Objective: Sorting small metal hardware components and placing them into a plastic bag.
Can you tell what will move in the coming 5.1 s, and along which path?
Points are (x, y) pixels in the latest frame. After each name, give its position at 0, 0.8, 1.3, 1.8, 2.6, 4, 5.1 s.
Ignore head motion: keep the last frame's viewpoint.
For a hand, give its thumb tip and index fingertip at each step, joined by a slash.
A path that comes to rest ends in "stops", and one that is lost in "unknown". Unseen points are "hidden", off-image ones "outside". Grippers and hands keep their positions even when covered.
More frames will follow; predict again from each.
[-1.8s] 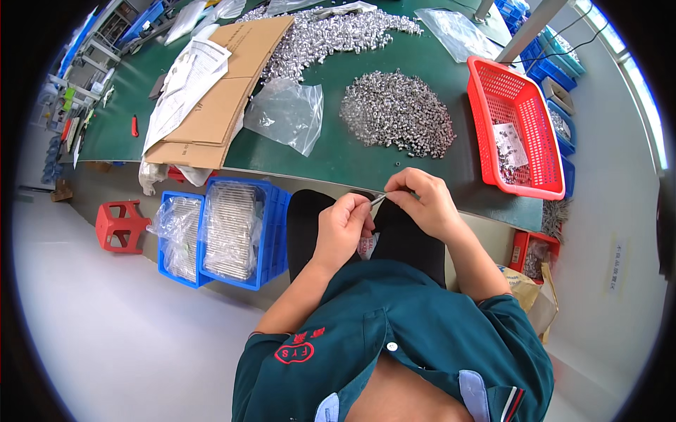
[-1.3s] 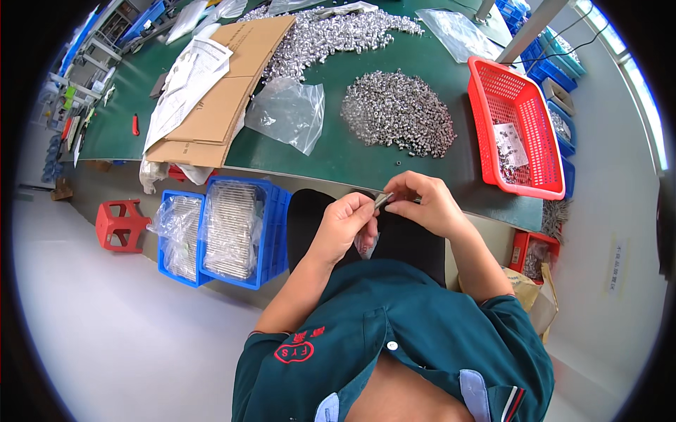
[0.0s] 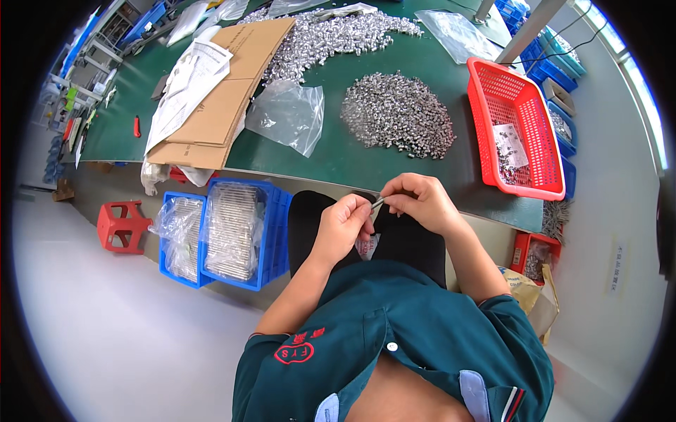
thin metal rod: (377, 204) (368, 195) (370, 195) (376, 197) (378, 204) (472, 141) (361, 190)
left hand: (367, 206)/(371, 212) (356, 203)/(361, 209) (357, 201)/(362, 208) (364, 203)/(368, 209) (366, 208)/(369, 211) (461, 139)/(455, 154) (353, 199)/(357, 205)
right hand: (389, 198)/(386, 194) (396, 152)/(394, 145) (394, 158)/(394, 152) (392, 193)/(390, 188) (395, 202)/(395, 194) (519, 145)/(518, 135) (412, 162)/(415, 158)

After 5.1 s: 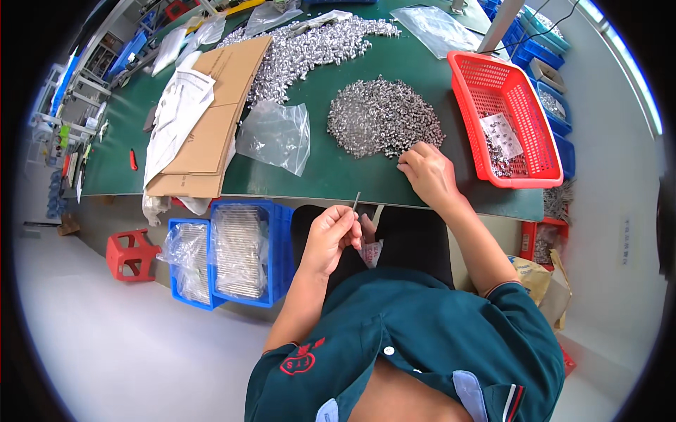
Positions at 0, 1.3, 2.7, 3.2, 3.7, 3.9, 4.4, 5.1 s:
thin metal rod: (356, 202) (379, 209) (375, 206) (377, 211) (375, 210) (374, 214) (376, 215) (366, 204)
left hand: (349, 212)/(354, 217) (368, 217)/(372, 221) (364, 213)/(369, 218) (365, 218)/(368, 222) (364, 214)/(368, 219) (365, 217)/(370, 222) (369, 217)/(366, 217) (356, 212)/(362, 218)
right hand: (404, 167)/(406, 162) (390, 201)/(385, 198) (392, 189)/(390, 192) (393, 197)/(390, 200) (387, 200)/(384, 198) (385, 207)/(384, 205) (385, 207)/(385, 209) (401, 164)/(397, 152)

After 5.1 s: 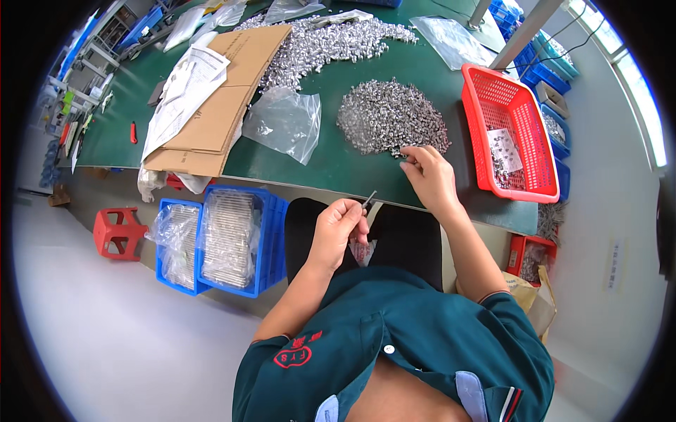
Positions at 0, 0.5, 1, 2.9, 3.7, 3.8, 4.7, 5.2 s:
right hand: (406, 165)/(405, 153) (397, 164)/(397, 159) (400, 169)/(400, 164) (384, 202)/(386, 196) (394, 164)/(392, 154) (389, 161)/(389, 153) (382, 187)/(384, 192) (387, 193)/(388, 198)

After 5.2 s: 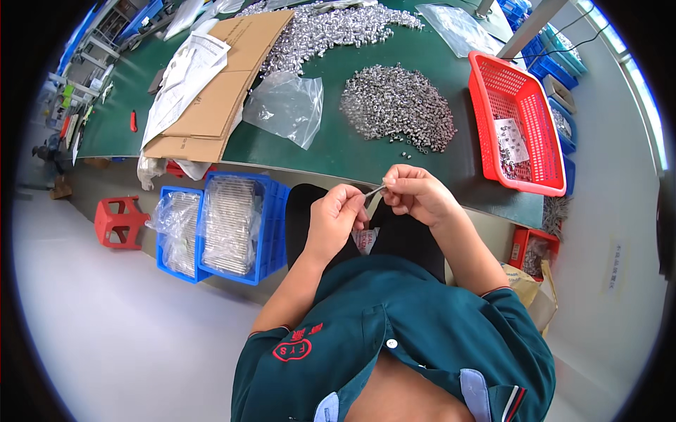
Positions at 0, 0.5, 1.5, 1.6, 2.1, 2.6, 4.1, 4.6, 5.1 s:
thin metal rod: (374, 191) (373, 192) (362, 185) (363, 185) (370, 184) (378, 193) (359, 186) (374, 189) (380, 195)
small metal sleeve: hidden hidden hidden hidden (379, 176) (388, 187) hidden hidden hidden
left hand: (361, 198)/(363, 201) (363, 196)/(366, 201) (351, 195)/(356, 200) (352, 193)/(356, 199) (358, 191)/(363, 197) (366, 198)/(370, 203) (348, 193)/(353, 200) (362, 194)/(366, 200) (368, 200)/(371, 205)
right hand: (390, 179)/(391, 184) (386, 183)/(384, 185) (395, 146)/(398, 142) (393, 148)/(395, 143) (385, 177)/(384, 172) (390, 191)/(392, 183) (388, 141)/(392, 136) (391, 176)/(387, 179) (397, 192)/(396, 186)

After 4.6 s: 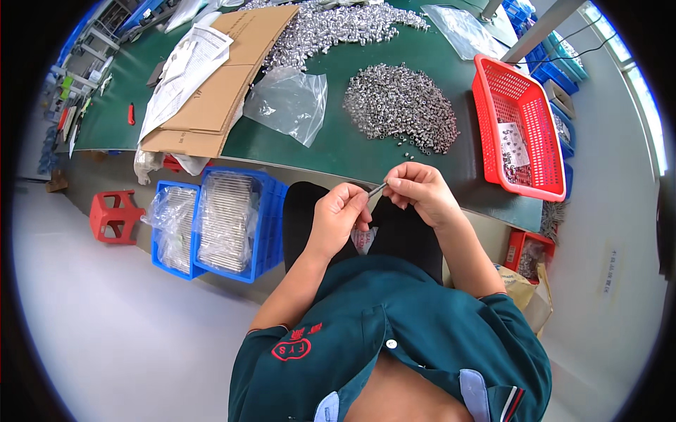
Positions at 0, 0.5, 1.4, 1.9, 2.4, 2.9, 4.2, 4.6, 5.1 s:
thin metal rod: (376, 190) (382, 196) (387, 208) (387, 212) (388, 205) (377, 199) (380, 200) (383, 206) (394, 200)
left hand: (363, 194)/(367, 201) (369, 201)/(372, 206) (374, 209)/(375, 216) (375, 210)/(375, 217) (376, 206)/(376, 217) (365, 202)/(368, 210) (367, 203)/(369, 210) (373, 208)/(373, 212) (379, 199)/(382, 209)
right hand: (394, 177)/(390, 180) (399, 193)/(398, 187) (403, 208)/(405, 200) (404, 212)/(403, 206) (396, 210)/(394, 199) (407, 150)/(408, 144) (396, 198)/(396, 191) (398, 206)/(399, 199) (402, 207)/(402, 191)

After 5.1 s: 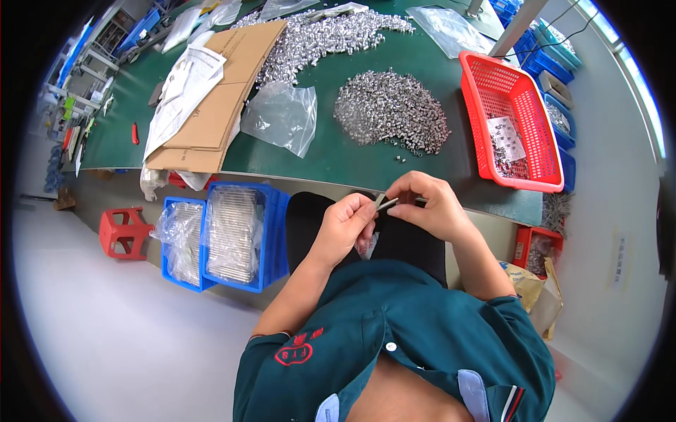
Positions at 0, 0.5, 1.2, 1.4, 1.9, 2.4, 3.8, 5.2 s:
thin metal rod: (387, 204) (473, 138) (362, 166) (350, 187) (351, 198) (367, 205) (367, 204) (374, 207)
left hand: (373, 204)/(377, 213) (475, 129)/(466, 148) (354, 174)/(362, 180) (341, 196)/(350, 200) (345, 209)/(348, 207) (357, 213)/(360, 213) (357, 214)/(360, 217) (364, 214)/(368, 220)
right hand: (395, 210)/(394, 194) (478, 147)/(475, 138) (454, 164)/(457, 157) (416, 168)/(418, 159) (397, 162)/(399, 157) (382, 189)/(380, 193) (410, 165)/(409, 158) (371, 216)/(371, 208)

